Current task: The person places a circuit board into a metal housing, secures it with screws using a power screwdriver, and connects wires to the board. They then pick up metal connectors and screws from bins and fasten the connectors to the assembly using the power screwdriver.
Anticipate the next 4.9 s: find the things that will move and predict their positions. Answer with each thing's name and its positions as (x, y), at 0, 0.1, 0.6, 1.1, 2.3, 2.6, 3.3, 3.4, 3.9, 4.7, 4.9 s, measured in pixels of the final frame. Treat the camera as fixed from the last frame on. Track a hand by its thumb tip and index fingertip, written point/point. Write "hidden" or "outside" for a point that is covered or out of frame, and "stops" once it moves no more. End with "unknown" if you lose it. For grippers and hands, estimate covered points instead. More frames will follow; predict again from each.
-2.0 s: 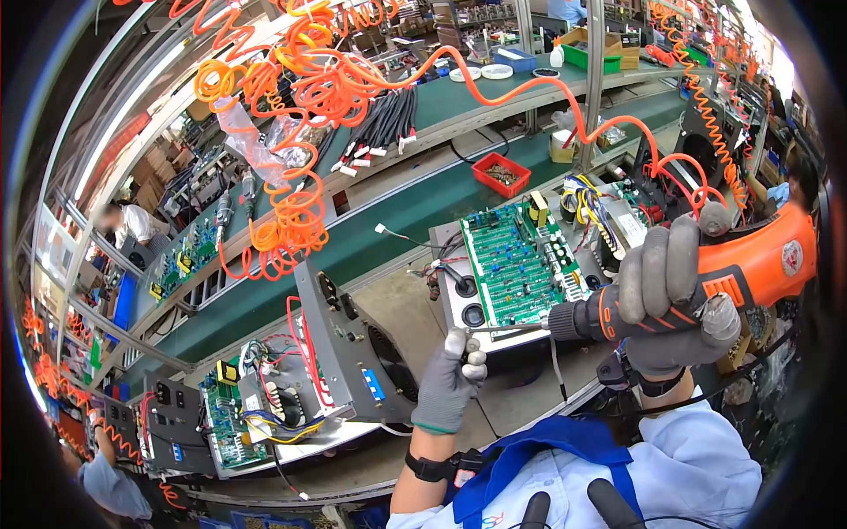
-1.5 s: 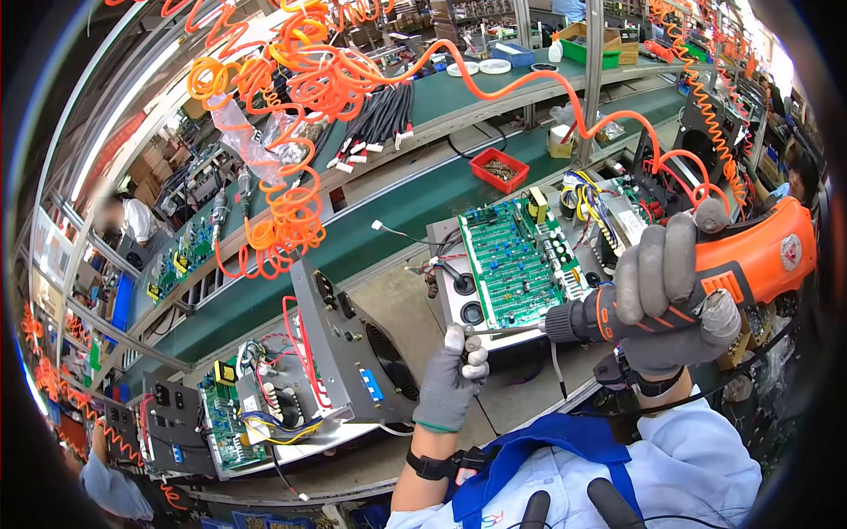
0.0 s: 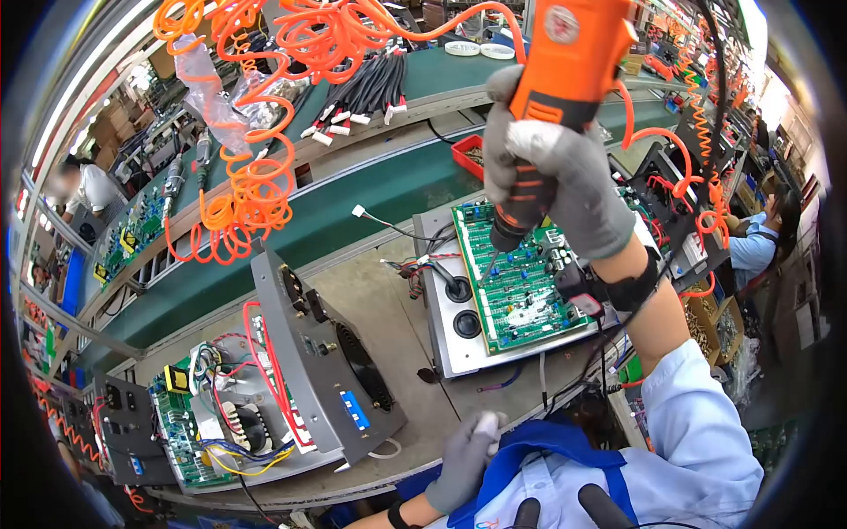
orange power screwdriver: (553, 99) (545, 100) (538, 111) (725, 377) (794, 311) (708, 130) (635, 92) (636, 93) (597, 56) (595, 58) (655, 57)
left hand: (488, 422)/(499, 418) (479, 407)/(493, 402) (485, 369)/(494, 350) (484, 377)/(497, 368) (536, 341)/(551, 360) (465, 388)/(473, 366) (444, 395)/(435, 359) (443, 393)/(438, 358) (464, 378)/(466, 356) (461, 365)/(472, 354) (460, 367)/(475, 369)
right hand: (516, 139)/(499, 97) (509, 118)/(492, 89) (514, 113)/(489, 89) (742, 390)/(743, 387) (798, 323)/(809, 270) (695, 117)/(703, 102) (617, 84)/(627, 73) (619, 85)/(629, 74) (584, 59)/(583, 57) (576, 52)/(576, 46) (644, 41)/(631, 30)

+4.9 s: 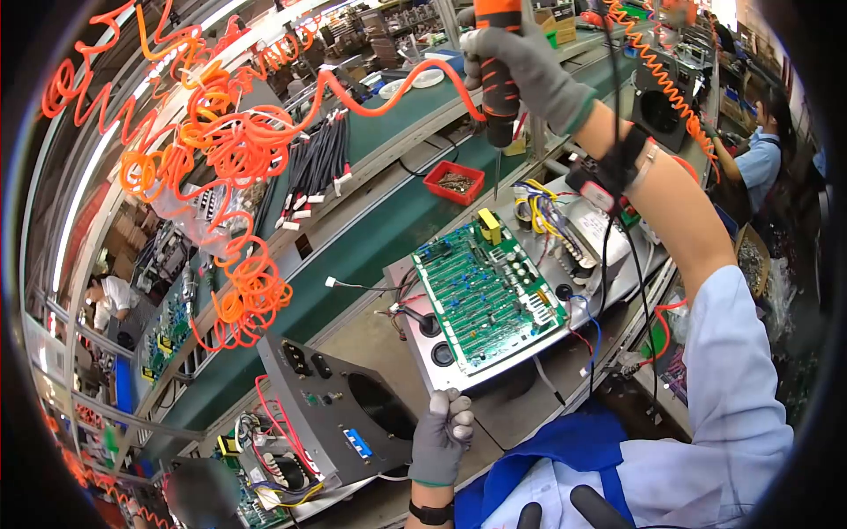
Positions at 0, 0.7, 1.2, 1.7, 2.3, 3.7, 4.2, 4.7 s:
orange power screwdriver: (499, 46) (769, 350) (701, 360) hidden hidden hidden hidden (710, 366)
left hand: (433, 395)/(451, 393) (535, 379)/(551, 379) (543, 397)/(560, 393) (407, 528)/(407, 519) outside outside outside unknown
right hand: (471, 41)/(467, 31) (748, 358)/(762, 328) (703, 359)/(704, 346) (599, 437)/(593, 429) (491, 507)/(484, 495) (490, 495)/(483, 483) (485, 498)/(480, 480) unknown

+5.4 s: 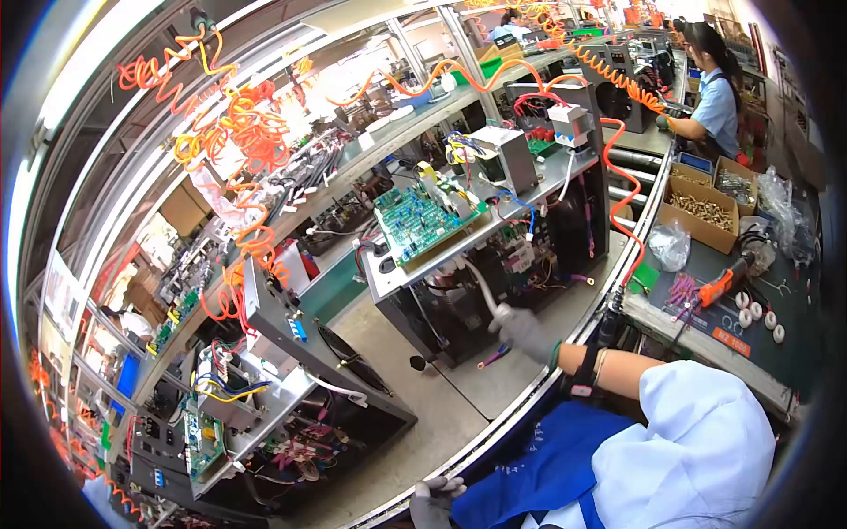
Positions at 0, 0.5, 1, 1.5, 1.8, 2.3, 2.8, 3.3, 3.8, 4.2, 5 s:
blue wire with white plug: (525, 208) (525, 208) (525, 208) (525, 208) (525, 208) (525, 226) (499, 182) (474, 151) (438, 212) stops
red and black wire with white plug: (513, 221) (513, 221) (513, 221) (513, 221) (513, 221) (506, 218) (489, 175) (466, 145) hidden hidden (508, 146)
left hand: (417, 484)/(443, 480) (483, 312)/(480, 314) (491, 296)/(501, 305) (505, 286)/(512, 298) (500, 294)/(506, 305) (406, 300)/(360, 308) (383, 295)/(370, 302) (385, 293)/(376, 299) (383, 295)/(374, 302) (385, 297)/(371, 301) (396, 305)/(376, 311)
right hand: (497, 315)/(493, 328) (489, 321)/(489, 330) (530, 334)/(525, 314) (551, 254)/(546, 267) (515, 286)/(524, 300) (527, 217)/(517, 189) (500, 152)/(514, 174) (448, 94)/(444, 108) (386, 65)/(383, 67) (495, 96)/(489, 64) (602, 150)/(607, 136)

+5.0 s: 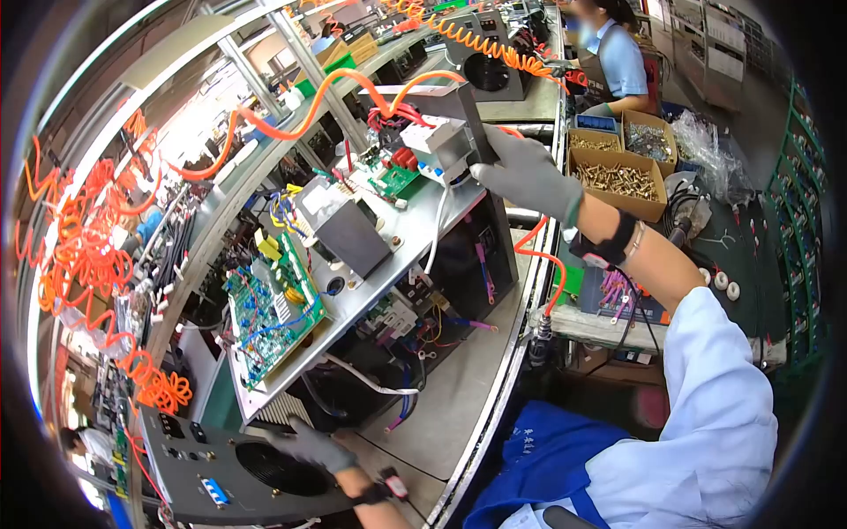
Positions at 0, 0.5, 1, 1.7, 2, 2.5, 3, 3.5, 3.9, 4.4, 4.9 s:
short pink wire with ring terminals: hidden hidden hidden hidden hidden hidden (626, 280) (623, 260) (545, 338) (447, 410) (447, 410)
short pink wire with ring terminals: hidden hidden hidden hidden hidden hidden (623, 283) (625, 268) (538, 346) (435, 413) (435, 413)
left hand: (290, 415)/(275, 422) (504, 251)/(479, 226) (483, 209)/(486, 212) (486, 306)/(466, 291) (495, 342)/(478, 327) (479, 378)/(467, 363) (451, 415)/(440, 401) (437, 445)/(431, 433) (441, 468)/(436, 459) (451, 459)/(446, 448) (482, 431)/(477, 422)
right hand: (484, 167)/(487, 141) (598, 296)/(601, 264) (607, 305)/(608, 273) (650, 275)/(651, 267) (645, 277)/(644, 270) (630, 287)/(639, 284) (630, 291)/(639, 283) (620, 277)/(624, 271) (450, 415)/(443, 408) (576, 320)/(578, 314) (633, 274)/(627, 270)

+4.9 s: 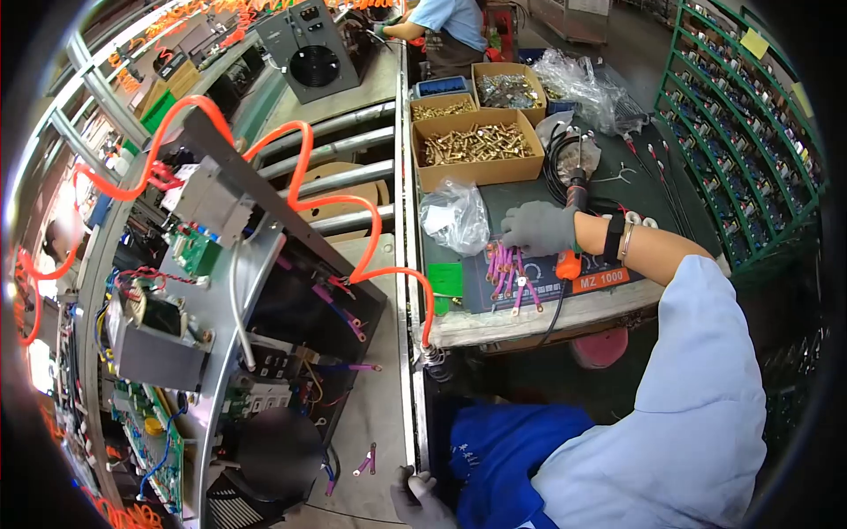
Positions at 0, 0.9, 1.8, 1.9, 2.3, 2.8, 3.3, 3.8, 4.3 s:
short pink wire with ring terminals: (372, 459) (372, 459) (372, 459) (372, 459) (372, 459) (372, 459) (377, 464) (347, 455) (347, 455)
left hand: (414, 480)/(406, 469) (421, 461)/(410, 452) (421, 462)/(410, 453) (420, 465)/(410, 455) (422, 472)/(410, 460) (401, 495)/(395, 489) (352, 465)/(344, 462) outside unknown
right hand: (523, 249)/(515, 246) (515, 241)/(509, 237) (510, 275)/(497, 271) (517, 283)/(502, 279) (532, 277)/(525, 271) (466, 397)/(459, 386) (422, 469)/(409, 459) outside outside

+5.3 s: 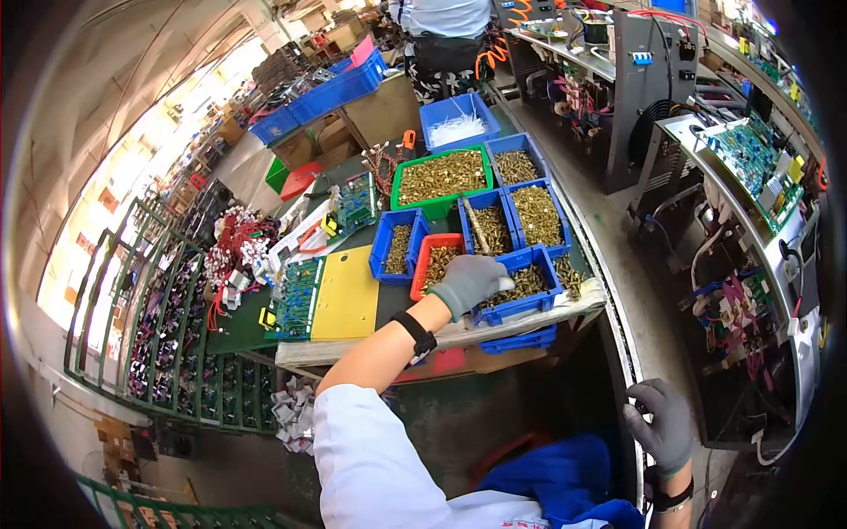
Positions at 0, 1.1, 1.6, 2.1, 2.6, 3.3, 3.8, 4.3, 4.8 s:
handful of brass screws: (510, 282) (595, 403) (625, 432) (635, 443) (607, 421) (606, 376) (669, 470) (665, 466) (652, 460)
left hand: (508, 287)/(495, 283) (460, 277)/(462, 250) (455, 279)/(450, 272) (421, 255)/(431, 250) (530, 325)/(546, 313) (581, 324)/(586, 294) (454, 177)/(430, 168) (421, 165)/(426, 166) (415, 165)/(422, 167)
right hand: (631, 410)/(635, 396) (613, 391)/(591, 392) (641, 417)/(623, 413) (656, 422)/(637, 420) (621, 413)/(608, 393) (610, 383)/(605, 348) (677, 453)/(673, 447) (666, 464)/(672, 447) (657, 460)/(666, 432)

